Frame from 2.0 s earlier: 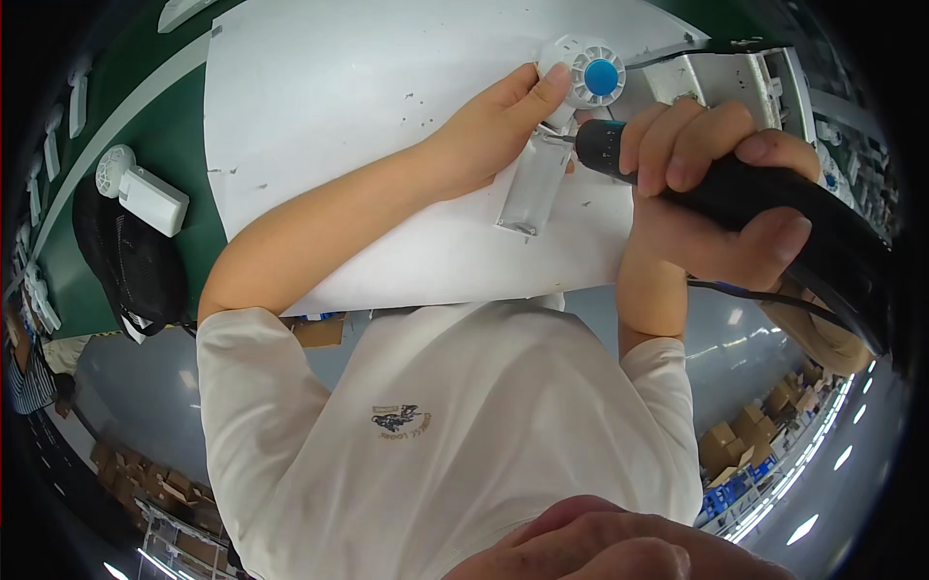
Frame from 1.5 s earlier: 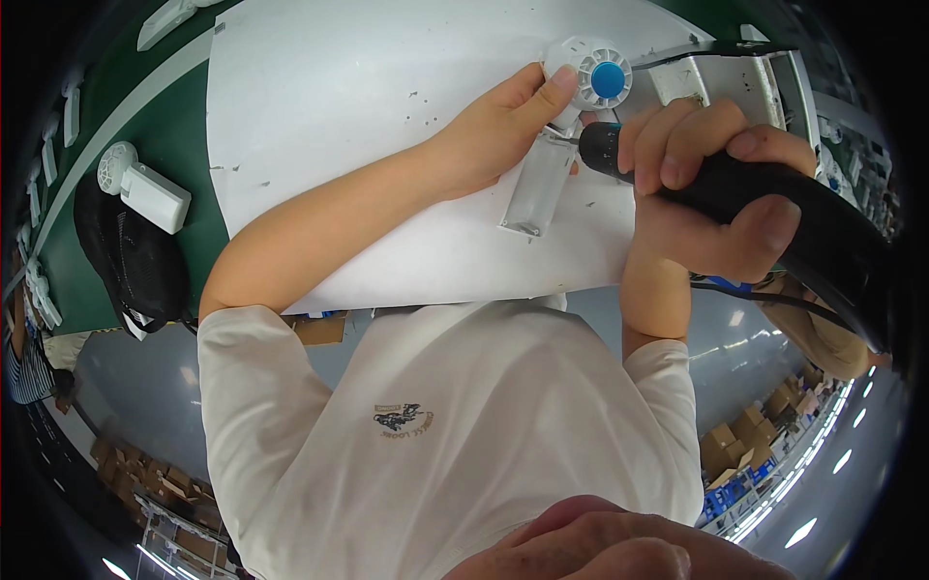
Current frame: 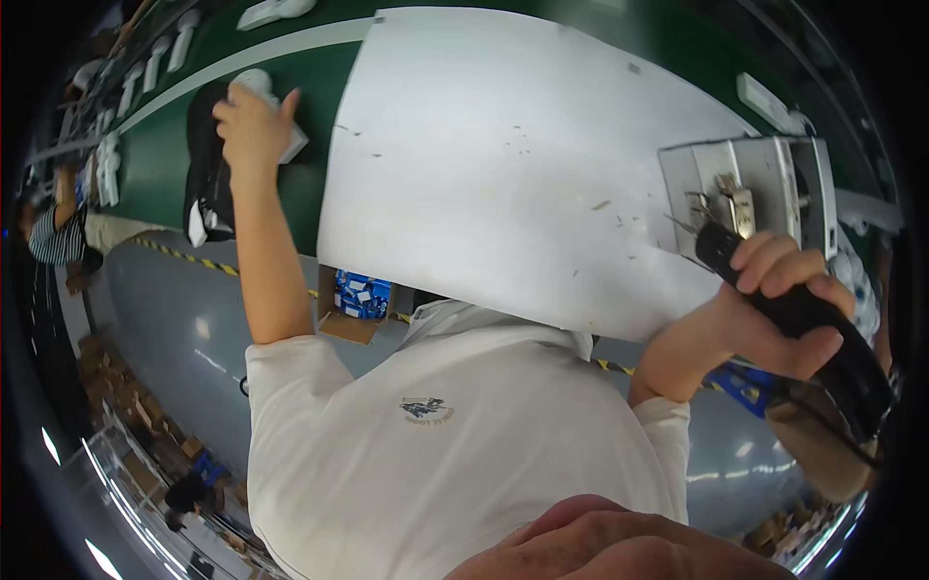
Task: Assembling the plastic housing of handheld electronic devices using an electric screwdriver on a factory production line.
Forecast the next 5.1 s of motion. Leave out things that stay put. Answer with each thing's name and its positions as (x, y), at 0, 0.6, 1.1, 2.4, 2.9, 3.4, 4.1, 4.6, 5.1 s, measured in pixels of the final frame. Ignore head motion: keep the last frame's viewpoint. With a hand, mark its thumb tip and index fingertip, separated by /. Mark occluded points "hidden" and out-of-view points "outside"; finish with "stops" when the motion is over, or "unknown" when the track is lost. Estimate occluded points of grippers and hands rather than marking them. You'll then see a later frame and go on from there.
black electric screwdriver: (791, 309) (774, 306) (760, 281) (812, 282) (752, 244) (752, 228) (790, 400) (696, 321) (682, 374)
white handheld fan: (270, 116) (618, 175) (617, 180) (620, 185) (618, 187) (619, 189) (644, 102) (475, 32) (475, 32)
left hand: (289, 93)/(236, 90) (627, 149)/(627, 147) (624, 170)/(633, 148) (620, 204)/(636, 159) (620, 207)/(636, 154) (616, 213)/(639, 155) (638, 96)/(633, 82) (645, 50)/(641, 21) (598, 249)/(613, 227)
right hand: (828, 357)/(822, 290) (812, 384)/(828, 305) (813, 366)/(827, 283) (834, 304)/(836, 248) (784, 286)/(772, 211) (769, 267)/(750, 204) (808, 444)/(823, 385) (676, 292)/(705, 269) (684, 395)/(699, 334)

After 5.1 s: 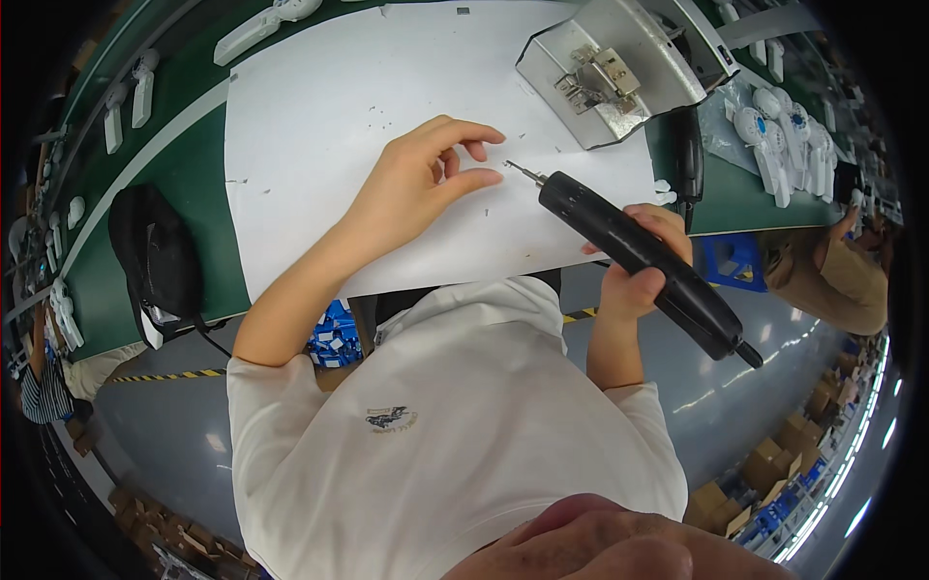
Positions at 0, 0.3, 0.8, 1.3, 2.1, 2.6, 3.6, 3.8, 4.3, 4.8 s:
black electric screwdriver: (639, 258) (650, 270) (657, 261) (618, 273) (585, 247) (616, 296) (658, 297) (633, 255) (595, 266) (617, 245)
left hand: (489, 175)/(495, 149) (509, 190)/(515, 175) (482, 206)/(482, 210) (526, 312)/(520, 324) (506, 326)/(515, 332) (514, 213)/(560, 216) (515, 268)/(506, 285) (508, 263)/(509, 276) (497, 248)/(521, 258) (501, 253)/(534, 271)
right hand: (650, 277)/(638, 211) (677, 303)/(652, 227) (669, 268)/(663, 218) (591, 250)/(626, 230) (556, 235)/(577, 205) (597, 284)/(618, 251) (657, 317)/(673, 272) (612, 254)/(641, 218) (569, 282)/(590, 233) (603, 258)/(615, 209)

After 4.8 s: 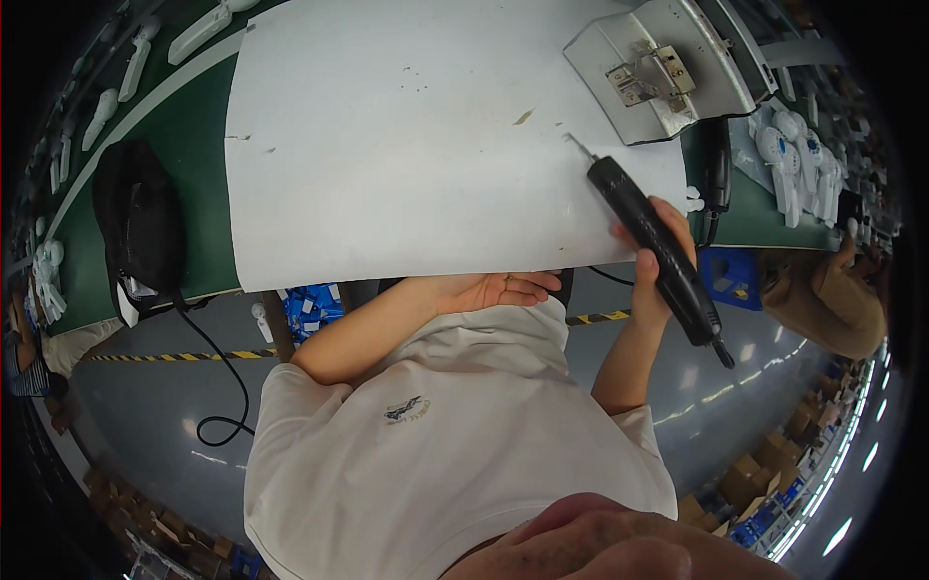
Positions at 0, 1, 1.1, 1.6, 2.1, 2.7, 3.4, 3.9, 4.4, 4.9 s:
black electric screwdriver: (653, 246) (688, 312) (690, 284) (668, 302) (670, 285) (688, 294) (686, 273) (696, 276) (774, 374) (806, 180)
white handheld fan: hidden outside outside outside outside outside (212, 66) (216, 88) (199, 129) (199, 129)
white handheld fan: hidden outside outside outside outside outside outside outside outside (458, 62)
left hand: (522, 246)/(553, 269) (547, 340)/(515, 368) (613, 287)/(589, 313) (747, 67)/(746, 45) outside outside (200, 59)/(237, 41) (226, 78)/(189, 62) outside (484, 26)/(462, 21)
right hand: (640, 258)/(650, 209) (699, 335)/(677, 290) (709, 298)/(684, 256) (680, 313)/(661, 273) (686, 302)/(658, 256) (717, 348)/(680, 272) (736, 292)/(686, 263) (735, 293)/(696, 259) (804, 403)/(799, 372) (854, 196)/(815, 114)

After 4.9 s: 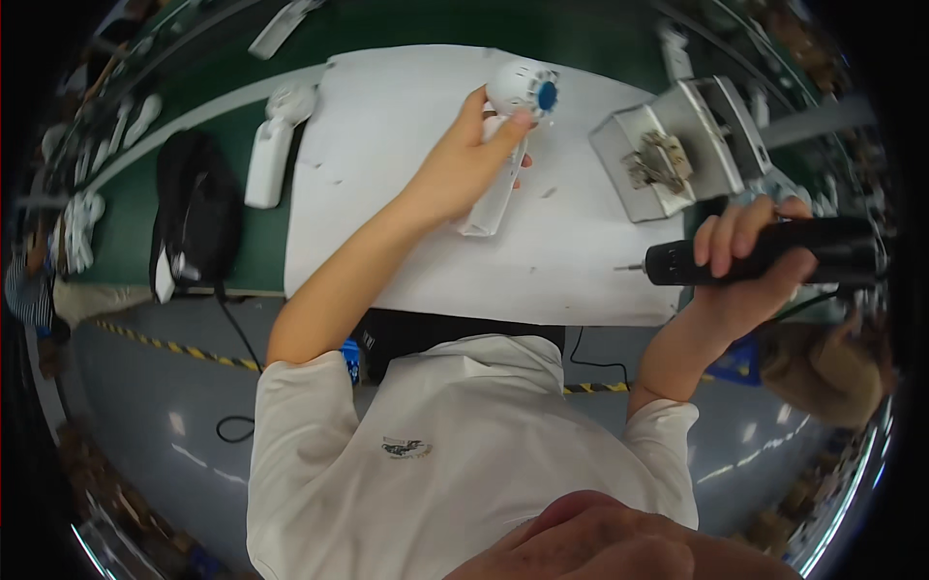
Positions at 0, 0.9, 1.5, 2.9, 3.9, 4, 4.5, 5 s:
black electric screwdriver: (762, 254) (549, 170) (549, 170) (549, 170) (561, 159) (582, 190) (711, 282) (721, 281)
white handheld fan: (504, 148) (418, 179) (418, 179) (418, 179) (418, 179) (418, 179) (442, 140) (327, 104)
white handheld fan: (286, 334) (286, 334) (290, 339) (299, 341) (244, 152) stops
left hand: (527, 120)/(511, 107) (315, 322)/(312, 317) (292, 336)/(288, 337) (304, 344)/(309, 311) (259, 123)/(230, 115) (258, 128)/(229, 120) (501, 146)/(522, 104) (342, 102)/(347, 64)
right hand: (807, 261)/(778, 196) (272, 152)/(243, 132) (131, 272)/(131, 259) (291, 366)/(267, 338) (555, 177)/(577, 149) (585, 216)/(581, 184) (724, 315)/(675, 275) (739, 304)/(701, 274)

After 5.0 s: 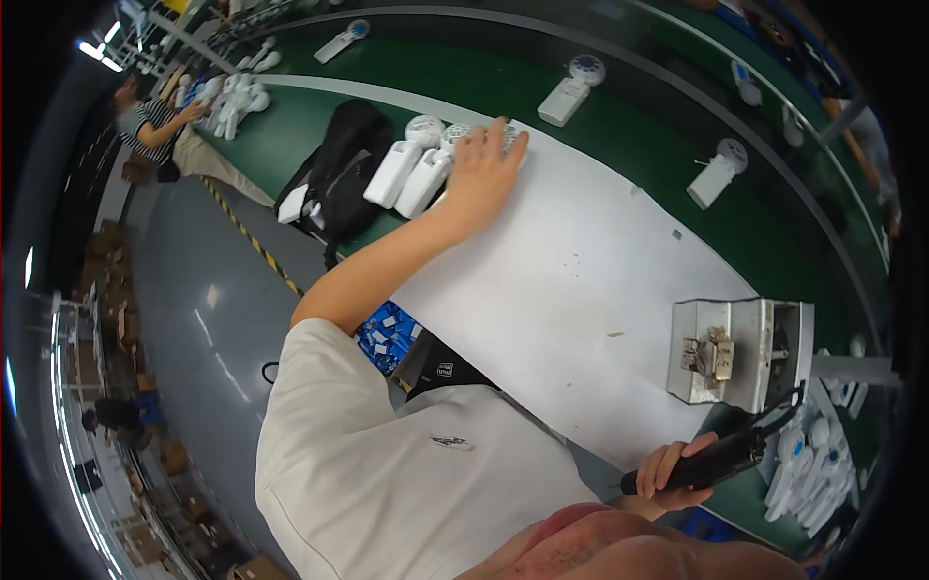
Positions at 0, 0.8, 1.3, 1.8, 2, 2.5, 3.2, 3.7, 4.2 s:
black electric screwdriver: (700, 467) (697, 510) (766, 487) (746, 409) (714, 398) (705, 353) (763, 403) (711, 354) (732, 376)
white handheld fan: (491, 162) (478, 179) stops
white handheld fan: (717, 171) (695, 139) (629, 274) (630, 318) (628, 315) (629, 312) (630, 319) stops
left hand: (504, 164)/(521, 135) (702, 149)/(683, 128) (635, 227)/(658, 246) (638, 275)/(657, 301) (636, 272)/(655, 300) (638, 274)/(656, 294) (641, 284)/(656, 304) (641, 284)/(655, 310) (647, 307)/(654, 310)
right hand: (706, 492)/(694, 453) (712, 541)/(729, 490) (769, 568)/(826, 492) (764, 434)/(788, 381) (724, 485)/(760, 372) (720, 417)/(727, 330) (764, 450)/(795, 377) (735, 416)/(729, 330) (771, 441)/(758, 357)

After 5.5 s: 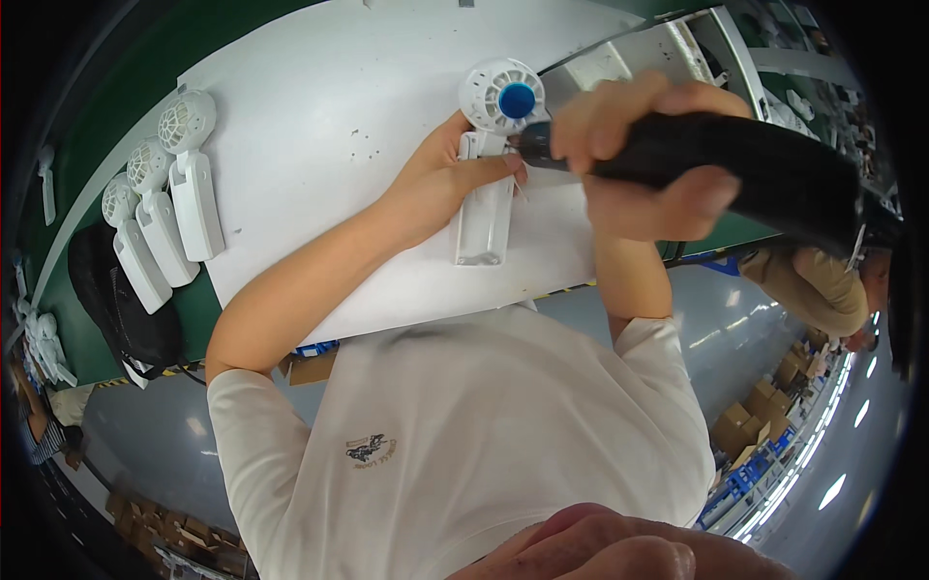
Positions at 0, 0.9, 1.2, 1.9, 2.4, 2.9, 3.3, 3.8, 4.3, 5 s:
black electric screwdriver: (697, 157) (671, 176) (688, 171) (771, 247) (764, 242) (823, 261) (795, 221) (682, 197) (662, 164) (701, 191)
white handheld fan: (491, 162) (495, 172) (494, 172) (104, 64) (60, 142) stops
white handheld fan: hidden hidden (265, 7) (265, 7) outside (109, 80) stops
white handheld fan: hidden hidden hidden outside outside outside (487, 151) (495, 152) (489, 158) (497, 156)
right hand: (744, 190)/(662, 84) (742, 246)/(673, 116) (718, 230)/(649, 118) (809, 298)/(795, 214) (795, 288)/(773, 203) (840, 266)/(833, 201) (808, 246)/(785, 151) (761, 294)/(711, 147) (724, 212)/(630, 99) (785, 257)/(727, 147)

